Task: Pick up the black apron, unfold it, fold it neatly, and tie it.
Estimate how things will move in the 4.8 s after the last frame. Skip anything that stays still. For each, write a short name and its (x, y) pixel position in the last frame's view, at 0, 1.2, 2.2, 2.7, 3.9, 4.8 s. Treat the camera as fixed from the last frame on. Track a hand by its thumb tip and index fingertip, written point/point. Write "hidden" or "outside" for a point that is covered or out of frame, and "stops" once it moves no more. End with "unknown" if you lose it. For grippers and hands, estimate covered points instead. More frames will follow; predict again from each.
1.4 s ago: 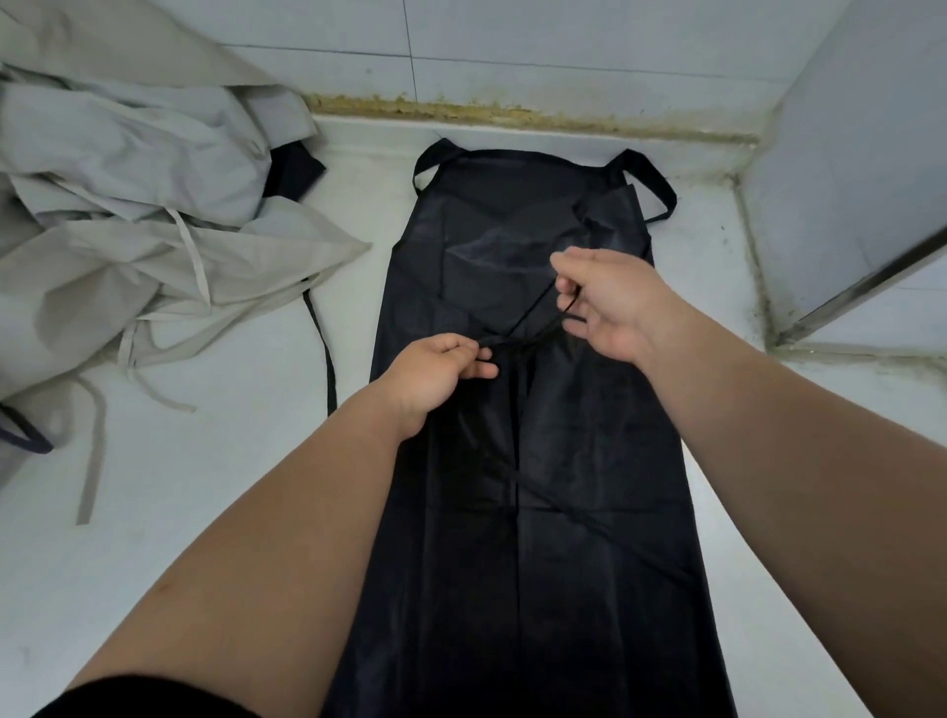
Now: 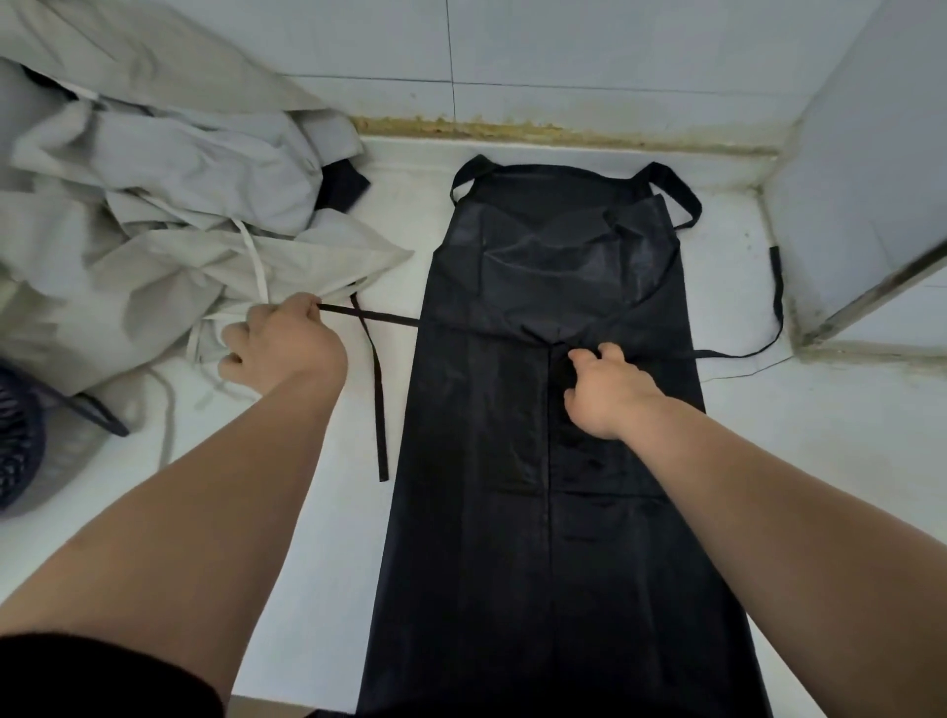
black apron with gold utensil print: (553, 407) (548, 458) (561, 545) (556, 620) (554, 565) (554, 566)
left hand: (300, 314)/(312, 296) (453, 486)/(446, 441) (388, 688)/(375, 666) outside (334, 683)/outside (336, 708)/(368, 700)
right hand: (576, 394)/(574, 346) (606, 515)/(605, 477) outside outside outside outside

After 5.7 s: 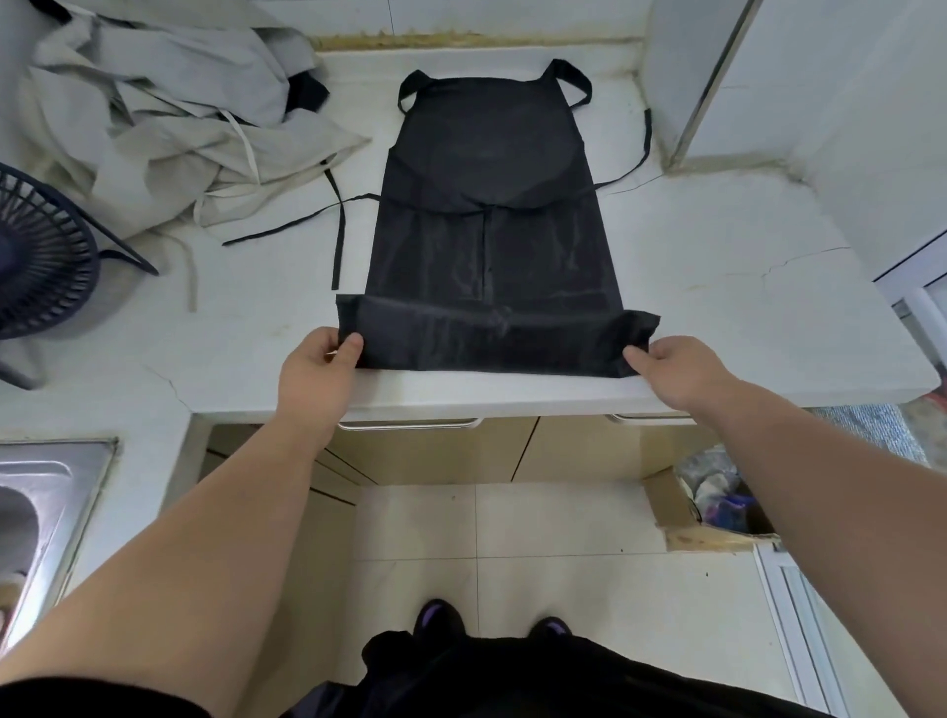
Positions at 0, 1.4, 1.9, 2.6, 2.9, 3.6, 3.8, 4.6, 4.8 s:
black apron with gold utensil print: (491, 237) (483, 237) (489, 217) (487, 203) (485, 203) (484, 207) (484, 206) (484, 181) (478, 177)
left hand: (353, 334)/(358, 353) (433, 382)/(401, 308) (389, 353)/(404, 314) (363, 274)/(363, 289) (362, 276)/(357, 295) (381, 292)/(349, 297) (378, 293)/(359, 300) (410, 285)/(440, 278) (411, 266)/(400, 268)
right hand: (630, 348)/(666, 370) (539, 390)/(586, 324) (571, 306)/(605, 337) (598, 228)/(584, 283) (585, 271)/(598, 276) (601, 289)/(631, 280) (604, 292)/(624, 294) (519, 269)/(550, 281) (566, 276)/(571, 268)

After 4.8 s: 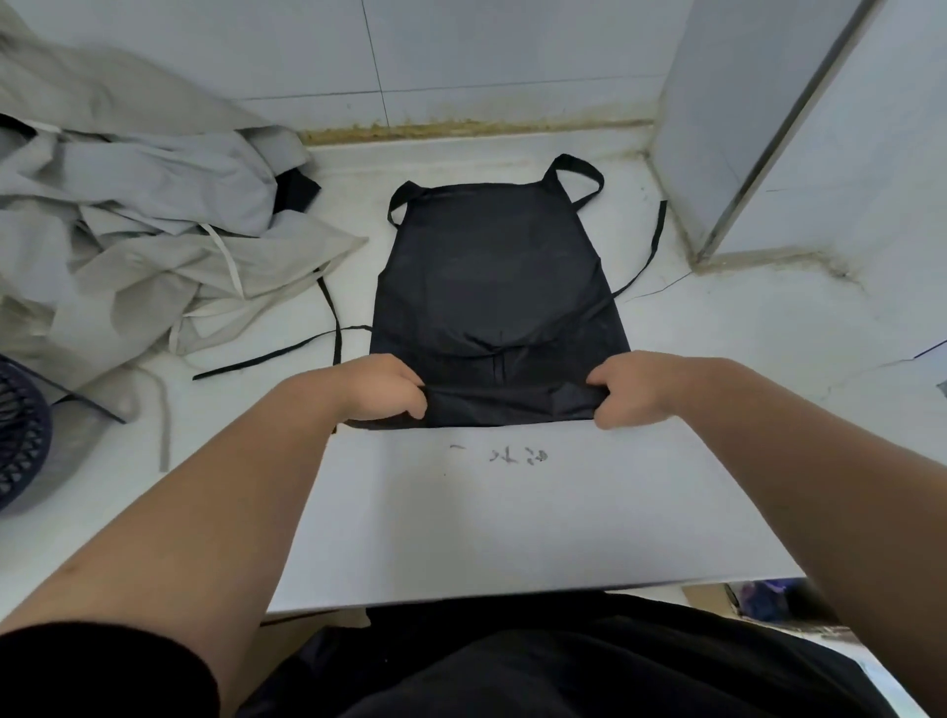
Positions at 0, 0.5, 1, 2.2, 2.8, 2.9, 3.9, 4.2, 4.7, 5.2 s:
black apron with gold utensil print: (493, 308) (499, 307) (500, 305) (495, 304) (499, 290) (496, 280) (499, 276) (499, 275) (497, 268) (496, 266)
left hand: (419, 412)/(406, 414) (401, 377)/(400, 359) (403, 379)/(441, 329) (475, 416)/(441, 335) (436, 381)/(439, 358) (435, 360)/(438, 354) (507, 354)/(497, 308) (507, 355)/(496, 309) (480, 353)/(462, 300) (448, 295)/(427, 293)
right hand: (599, 414)/(607, 410) (583, 355)/(615, 355) (584, 368)/(569, 313) (538, 388)/(565, 327) (575, 391)/(559, 353) (572, 366)/(572, 359) (519, 333)/(526, 298) (509, 349)/(526, 293) (515, 331)/(538, 292) (537, 298)/(567, 301)

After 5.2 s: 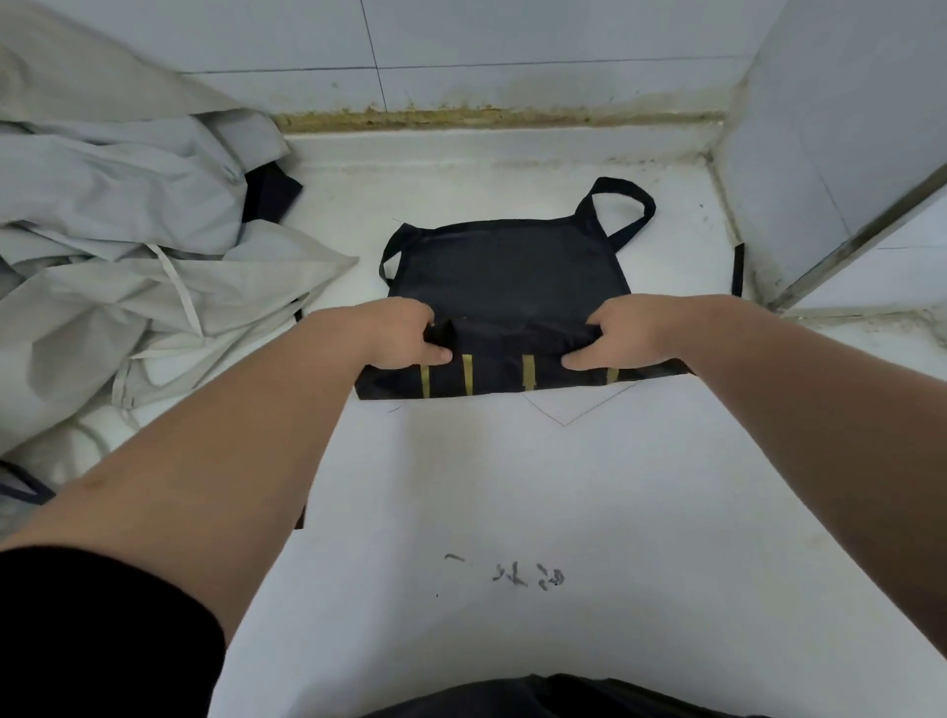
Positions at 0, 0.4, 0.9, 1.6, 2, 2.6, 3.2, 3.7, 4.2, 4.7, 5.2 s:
black apron with gold utensil print: (512, 314) (512, 308) (511, 304) (522, 467) (517, 503) (510, 511) (523, 488) (515, 446) (508, 438) (512, 462) (525, 478)
left hand: (451, 349)/(426, 338) (507, 366)/(522, 318) (487, 372)/(485, 314) (465, 478)/(447, 475) (457, 472)/(434, 507) (401, 418)/(367, 481) (421, 378)/(418, 376) (444, 338)/(430, 270) (459, 435)/(460, 402) (473, 535)/(457, 440) (491, 462)/(442, 465)
right hand: (562, 360)/(598, 365) (539, 347)/(527, 303) (531, 361)/(541, 323) (582, 451)/(593, 440) (575, 492)/(569, 441) (564, 416)/(629, 377) (557, 290)/(564, 317) (588, 296)/(619, 211) (535, 398)/(541, 383) (539, 516)/(567, 411) (549, 461)/(606, 453)

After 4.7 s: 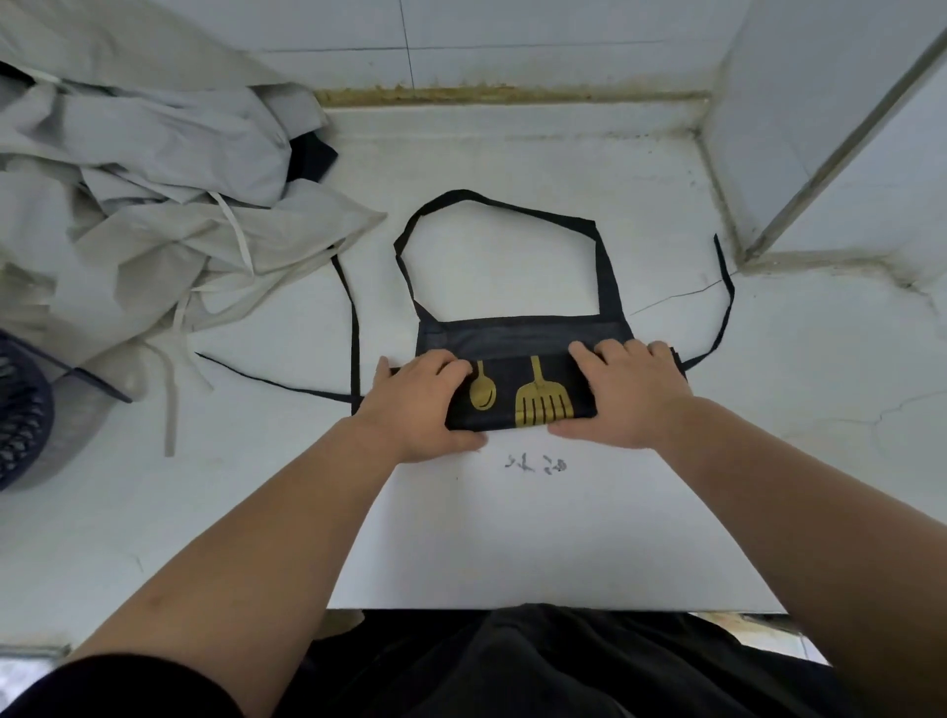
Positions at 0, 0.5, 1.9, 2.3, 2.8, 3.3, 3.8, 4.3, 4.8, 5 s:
black apron with gold utensil print: (522, 378) (534, 384) (543, 383) (551, 382) (549, 379) (527, 383) (524, 391) (528, 402) stops
left hand: (489, 435)/(474, 362) (505, 367)/(462, 377) (447, 400)/(449, 367) (456, 406)/(461, 345) (472, 394)/(463, 353) (483, 387)/(465, 350) (487, 393)/(480, 334) (521, 392)/(523, 409) (510, 364)/(528, 372) (521, 382)/(528, 403)
right hand: (546, 420)/(570, 339) (555, 365)/(604, 367) (556, 391)/(575, 345) (632, 378)/(719, 370) (637, 400)/(650, 373) (597, 373)/(595, 328) (559, 405)/(537, 353) (532, 401)/(520, 409) (533, 358)/(531, 380) (527, 382)/(539, 408)

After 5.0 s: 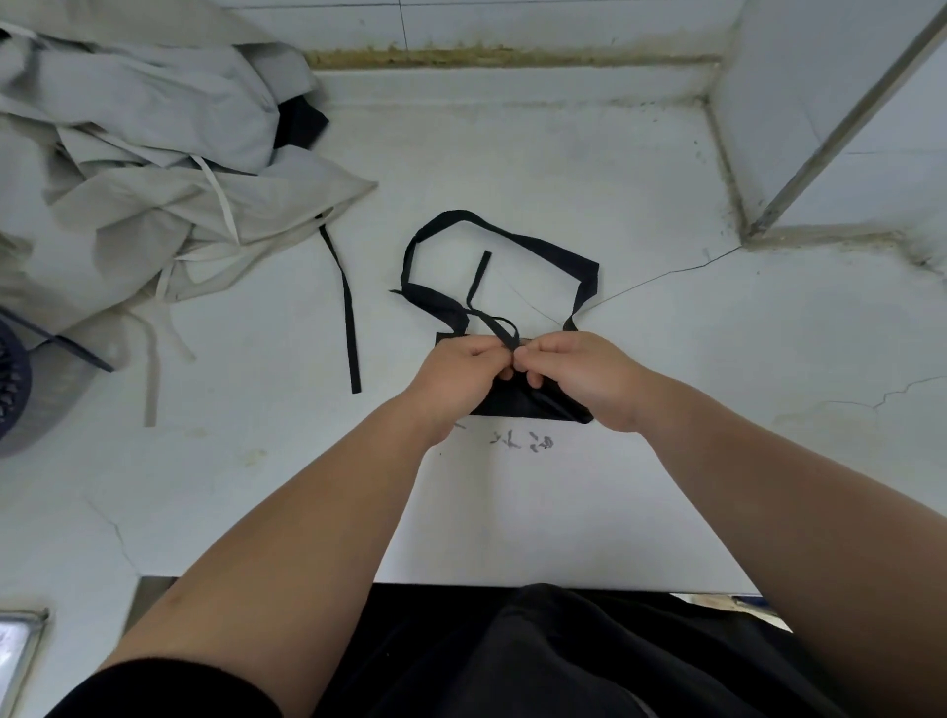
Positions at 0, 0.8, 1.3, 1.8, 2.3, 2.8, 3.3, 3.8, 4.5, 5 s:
black apron with gold utensil print: (515, 382) (515, 383) (517, 382) (518, 379) (523, 382) (522, 387) (511, 386) (499, 362) (484, 377) (488, 373)
left hand: (509, 354)/(513, 375) (525, 356)/(525, 370) (515, 352)/(524, 352) (474, 329)/(469, 358) (493, 335)/(502, 349) (437, 362)/(450, 372) (431, 359)/(434, 366) (428, 366)/(431, 365) (466, 362)/(420, 352) (486, 390)/(465, 361)
right hand: (514, 355)/(525, 381) (503, 367)/(527, 383) (543, 343)/(532, 293) (581, 346)/(580, 342) (555, 354)/(573, 358) (607, 385)/(595, 390) (610, 387)/(602, 396) (563, 376)/(575, 353) (510, 372)/(548, 380) (503, 374)/(517, 369)

